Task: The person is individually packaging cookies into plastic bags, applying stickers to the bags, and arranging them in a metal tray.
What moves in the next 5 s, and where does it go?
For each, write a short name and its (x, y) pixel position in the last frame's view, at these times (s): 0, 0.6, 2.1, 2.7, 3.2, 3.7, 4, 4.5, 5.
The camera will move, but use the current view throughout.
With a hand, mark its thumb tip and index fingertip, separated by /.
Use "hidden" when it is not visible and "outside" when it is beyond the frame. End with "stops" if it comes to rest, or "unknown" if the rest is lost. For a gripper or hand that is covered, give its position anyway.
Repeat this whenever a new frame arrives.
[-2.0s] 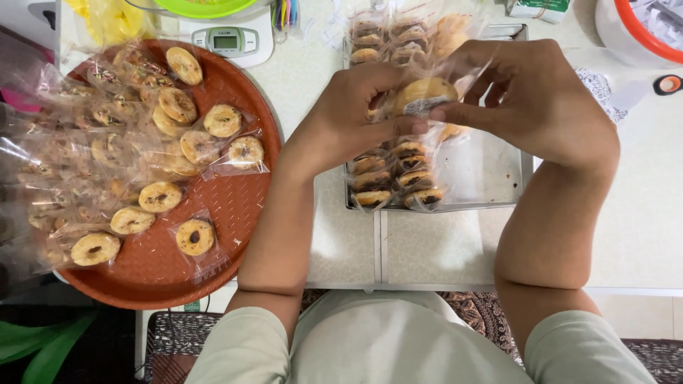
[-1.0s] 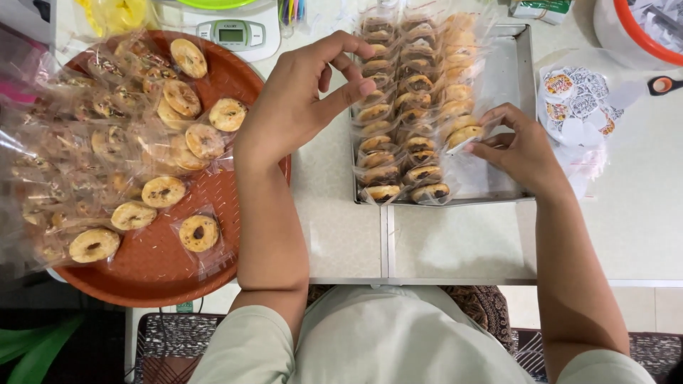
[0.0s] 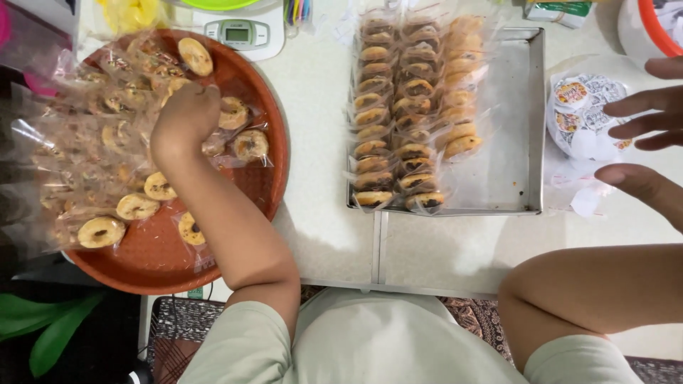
bagged cookie: (232, 112) (239, 109) (435, 169) (464, 69) (437, 81) (433, 91) (427, 85) (424, 104) (432, 107)
left hand: (207, 89)/(216, 116) (212, 94)/(229, 125) (469, 136)/(464, 132) (409, 69)/(388, 74) (461, 107)/(440, 86) (450, 119)/(449, 80) (435, 111)/(433, 76) (429, 114)/(418, 104) (430, 99)/(400, 117)

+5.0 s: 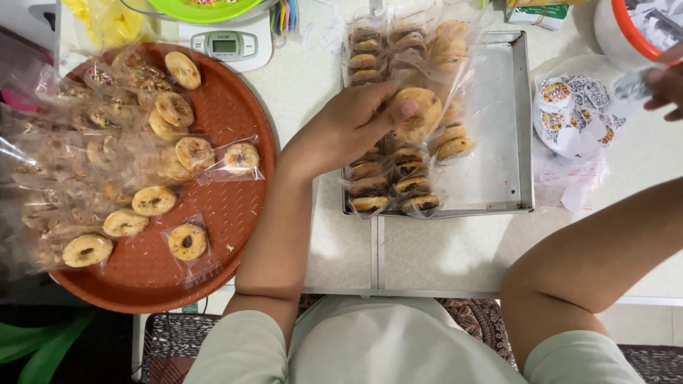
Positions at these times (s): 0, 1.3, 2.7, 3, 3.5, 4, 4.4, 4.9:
bagged cookie: (416, 113) (429, 144) (420, 117) (422, 123) (426, 136) (433, 140) stops
black-and-white label sticker: (632, 87) (446, 133) (423, 124) (424, 131) (427, 143) (433, 147) stops
left hand: (415, 105)/(386, 123) (436, 139)/(410, 146) (430, 131)/(404, 125) (431, 137)/(420, 114) (431, 133)/(391, 141) (425, 119)/(387, 138) (423, 113)/(386, 133) (423, 112)/(385, 132)
right hand: (644, 73)/(643, 81) (456, 121)/(451, 108) (459, 90)/(461, 80) (471, 72)/(472, 70) (467, 84)/(469, 84) (465, 85)/(473, 84) (469, 77)/(477, 77) (468, 76)/(478, 74)

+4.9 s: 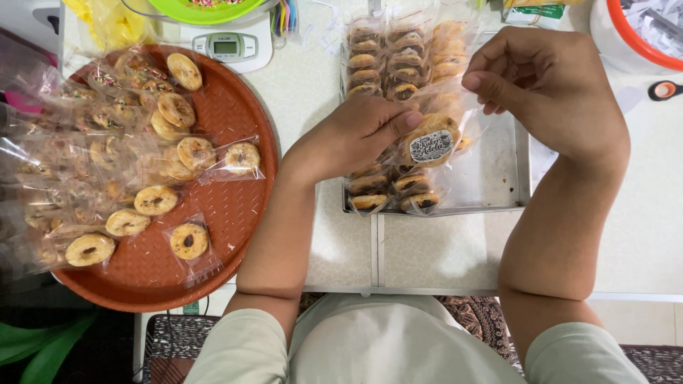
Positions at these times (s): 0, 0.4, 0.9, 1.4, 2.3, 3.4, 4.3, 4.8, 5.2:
bagged cookie: (431, 140) (432, 139) (429, 136) (430, 138) (428, 112) (569, 18) (519, 54) (513, 143) (468, 146)
black-and-white label sticker: (431, 146) (431, 146) (429, 142) (430, 144) (430, 120) (550, 23) (509, 57) hidden hidden
left hand: (420, 116)/(383, 136) (420, 117)/(384, 137) (418, 109)/(378, 133) (420, 114)/(381, 134) (414, 97)/(383, 130) (309, 60)/(328, 72) (334, 97)/(337, 96) (333, 101)/(338, 105) (324, 93)/(334, 104)
right hand: (464, 80)/(474, 79) (463, 80)/(473, 80) (461, 87)/(468, 79) (464, 88)/(475, 85) (440, 122)/(450, 72) (572, 23)/(594, 18) (524, 56)/(531, 56) (520, 156)/(511, 143) (477, 159)/(478, 142)

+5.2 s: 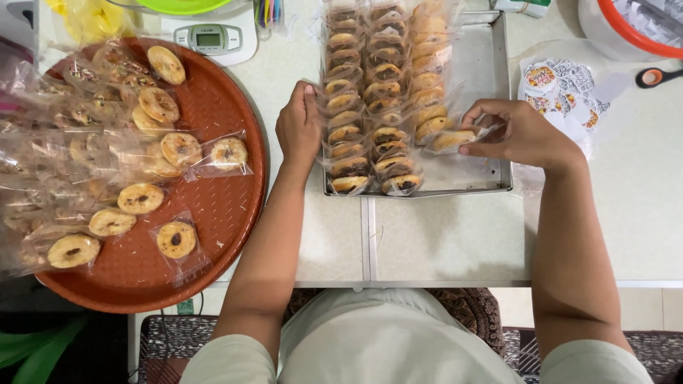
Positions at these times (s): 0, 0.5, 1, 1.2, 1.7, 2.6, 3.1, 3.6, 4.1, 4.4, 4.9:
bagged cookie: (452, 139) (438, 142) stops
right hand: (462, 151)/(463, 134) (466, 157)/(497, 134) (439, 206)/(421, 193) (433, 205)/(417, 188) (431, 210)/(409, 191) (497, 146)/(485, 104) (428, 158)/(454, 115) (549, 65)/(491, 55) (503, 57)/(455, 34) (527, 36)/(481, 8) (533, 33)/(480, 5)

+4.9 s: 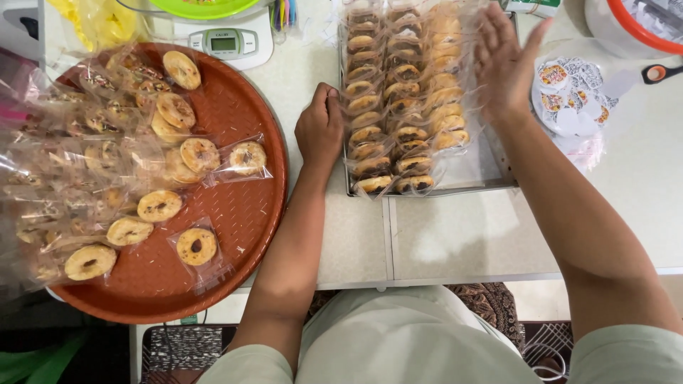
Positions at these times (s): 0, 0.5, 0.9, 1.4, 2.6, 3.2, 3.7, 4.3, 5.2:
bagged cookie: (248, 158) (248, 158) (248, 158) (248, 158) (446, 122) (439, 121) (426, 111) (444, 112) (450, 135)
black-and-white label sticker: hidden hidden hidden hidden hidden hidden (582, 85) (650, 21) (486, 122)
left hand: (331, 95)/(336, 104) (317, 93)/(327, 97) (227, 166)/(225, 213) (221, 178)/(228, 195) (451, 116)/(441, 127) (469, 142)/(424, 132) (448, 125)/(430, 104) (473, 126)/(410, 127) (475, 156)/(428, 143)
right hand: (547, 33)/(489, 8) (546, 46)/(517, 58) (526, 64)/(505, 77) (521, 69)/(499, 84) (464, 139)/(464, 112) (575, 70)/(572, 56) (579, 97)/(594, 78) (652, 42)/(636, 49) (511, 111)/(503, 101)

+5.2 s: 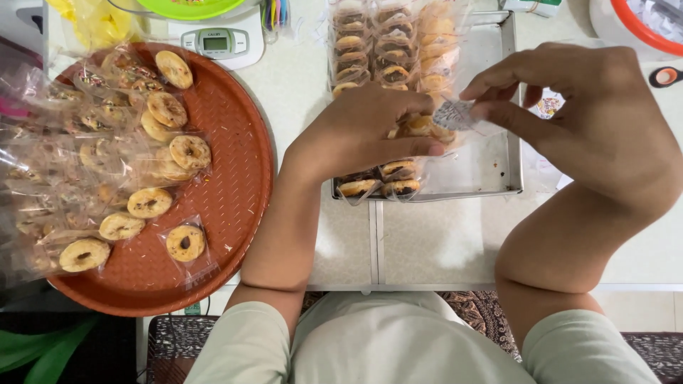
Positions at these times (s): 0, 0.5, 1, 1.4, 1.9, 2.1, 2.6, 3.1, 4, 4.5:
bagged cookie: (425, 128) (426, 128) (426, 131) (429, 131) (433, 114) (438, 104) (522, 118) (454, 157) (440, 161) (440, 161)
black-and-white label sticker: (456, 114) (436, 120) (429, 135) (433, 137) (436, 126) (432, 127) hidden hidden hidden hidden
left hand: (446, 150)/(400, 135) (444, 137)/(408, 131) (434, 164)/(430, 117) (436, 135)/(418, 131) (436, 114)/(406, 130) (442, 109)/(425, 118) (362, 108)/(352, 81) (335, 108)/(323, 77) (328, 100)/(312, 75) (157, 72)/(167, 98)
right hand: (481, 103)/(472, 92) (484, 127)/(459, 110) (454, 127)/(451, 113) (474, 111)/(470, 101) (473, 105)/(491, 43) (442, 125)/(454, 52) (530, 136)/(538, 101) (461, 168)/(469, 149) (478, 163)/(485, 147) unknown

